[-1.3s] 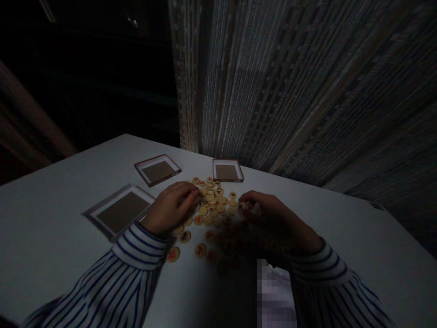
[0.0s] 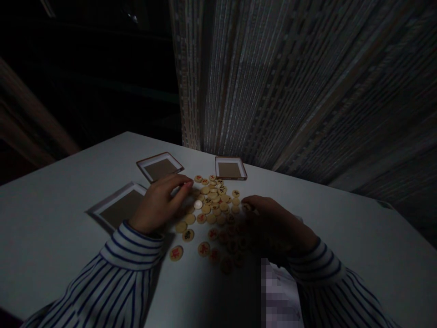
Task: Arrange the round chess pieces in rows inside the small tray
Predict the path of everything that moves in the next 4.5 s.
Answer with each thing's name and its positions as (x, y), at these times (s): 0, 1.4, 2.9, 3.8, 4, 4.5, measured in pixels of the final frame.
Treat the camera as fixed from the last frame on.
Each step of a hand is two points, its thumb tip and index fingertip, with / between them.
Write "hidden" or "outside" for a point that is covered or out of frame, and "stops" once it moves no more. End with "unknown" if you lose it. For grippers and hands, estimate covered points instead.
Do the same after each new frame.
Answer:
round wooden chess piece with red character: hidden hidden (163, 227) (165, 226) (168, 223) (166, 216)
left hand: (191, 185)/(192, 185) (182, 182)/(183, 182) (166, 228)/(171, 218) (171, 228)/(175, 220) (173, 226)/(177, 218) (169, 219)/(172, 213)
right hand: (250, 214)/(240, 207) (245, 211)/(245, 212) (228, 221)/(226, 222) (225, 223)/(226, 224) stops

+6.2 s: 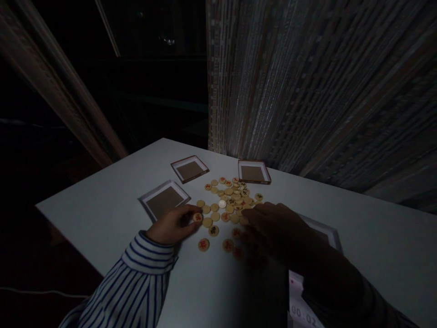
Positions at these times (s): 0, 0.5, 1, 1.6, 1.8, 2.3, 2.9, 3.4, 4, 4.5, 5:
round wooden chess piece with black character: (208, 222) (208, 222) (208, 222) (208, 222) (208, 222) (205, 218) (203, 215) (202, 217) (203, 216) (203, 211) (202, 206)
left hand: (199, 222)/(200, 215) (197, 222)/(199, 215) (200, 224)/(204, 214) (204, 226)/(209, 216) (205, 227)/(210, 216) (205, 223)/(209, 214) (202, 220)/(205, 213) (202, 223)/(206, 215) (203, 222)/(210, 211) (202, 216)/(207, 206) (200, 211)/(203, 201)
right hand: (250, 228)/(249, 226) (249, 229)/(249, 226) (250, 228)/(247, 226) (249, 228)/(247, 223) (249, 229)/(247, 226) (249, 229)/(245, 224) stops

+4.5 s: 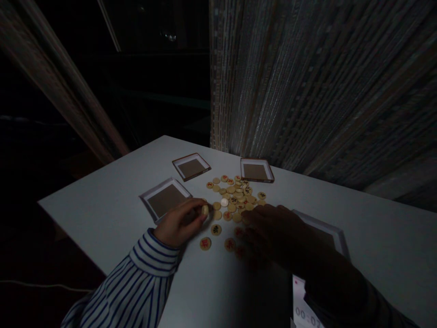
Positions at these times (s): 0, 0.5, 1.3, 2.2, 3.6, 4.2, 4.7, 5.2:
round wooden chess piece with black character: (205, 210) (203, 205) (203, 203) (202, 208) (212, 211) (248, 199) (273, 187) (280, 207)
left hand: (204, 215)/(209, 205) (202, 210)/(205, 200) (201, 207)/(202, 199) (205, 215)/(204, 202) (215, 206)/(207, 209) (251, 199)/(244, 190) (270, 188)/(271, 183) (279, 209)/(273, 203)
right hand: (249, 231)/(245, 224) (251, 231)/(245, 223) (252, 231)/(245, 223) (253, 231)/(246, 222) (266, 226)/(258, 219) (275, 219)/(268, 214) (299, 206)/(285, 189) (295, 211)/(280, 200)

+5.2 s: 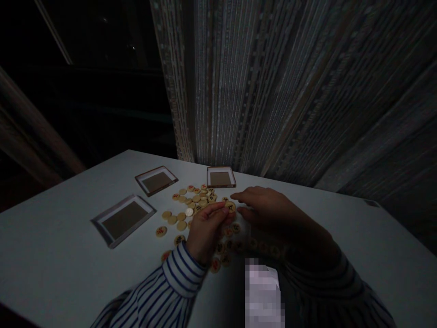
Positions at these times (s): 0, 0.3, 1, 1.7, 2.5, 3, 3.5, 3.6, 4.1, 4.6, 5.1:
round wooden chess piece with black character: (230, 207) (232, 209) (241, 216) (242, 218) (251, 219) hidden hidden hidden hidden hidden hidden
left hand: (229, 208)/(226, 204) (232, 209)/(227, 207) (241, 218)/(237, 218) (240, 218)/(240, 216) (243, 224)/(240, 219) (241, 241)/(245, 231) (241, 244)/(246, 233) stops
right hand: (240, 207)/(230, 200) (240, 214)/(229, 206) (249, 219)/(240, 212) (247, 223)/(239, 215) (255, 224)/(253, 222) (262, 230)/(258, 230) (259, 232)/(254, 231) (258, 232)/(254, 231) (258, 232)/(248, 230) (259, 232)/(251, 234) (259, 232)/(247, 230)

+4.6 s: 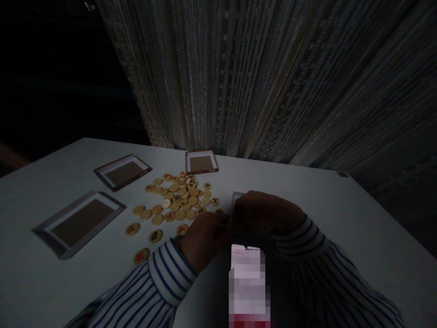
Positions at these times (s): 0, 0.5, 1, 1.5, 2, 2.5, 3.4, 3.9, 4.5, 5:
right hand: (242, 215)/(234, 218) (243, 215)/(231, 214) (242, 216)/(232, 218) (243, 214)/(233, 214) (250, 225)/(239, 227) (249, 226)/(245, 236) (257, 225)/(253, 230) (256, 225)/(251, 231) (269, 226)/(259, 229) (268, 229)/(260, 230)

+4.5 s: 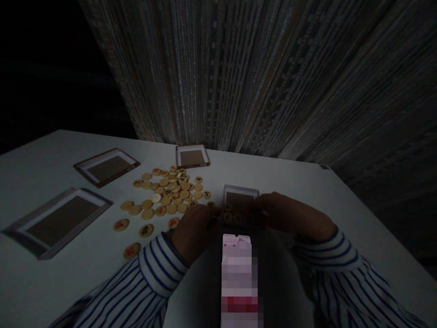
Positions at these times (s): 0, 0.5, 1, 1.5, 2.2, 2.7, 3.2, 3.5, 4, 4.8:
left hand: (219, 221)/(222, 212) (219, 222)/(221, 212) (217, 220)/(221, 211) (205, 201)/(208, 201) (175, 182)/(178, 182) (133, 159)/(142, 168) (138, 178)/(143, 183) (138, 178)/(144, 178) (126, 176)/(129, 178) (145, 185)/(149, 184)
right hand: (259, 216)/(249, 219) (257, 218)/(250, 220) (258, 213)/(250, 216) (254, 198)/(247, 198) (248, 174)/(243, 177) (239, 171)/(230, 168) (228, 174)/(227, 179) (226, 182)/(219, 179) (229, 189)/(218, 183) (229, 207)/(220, 204)

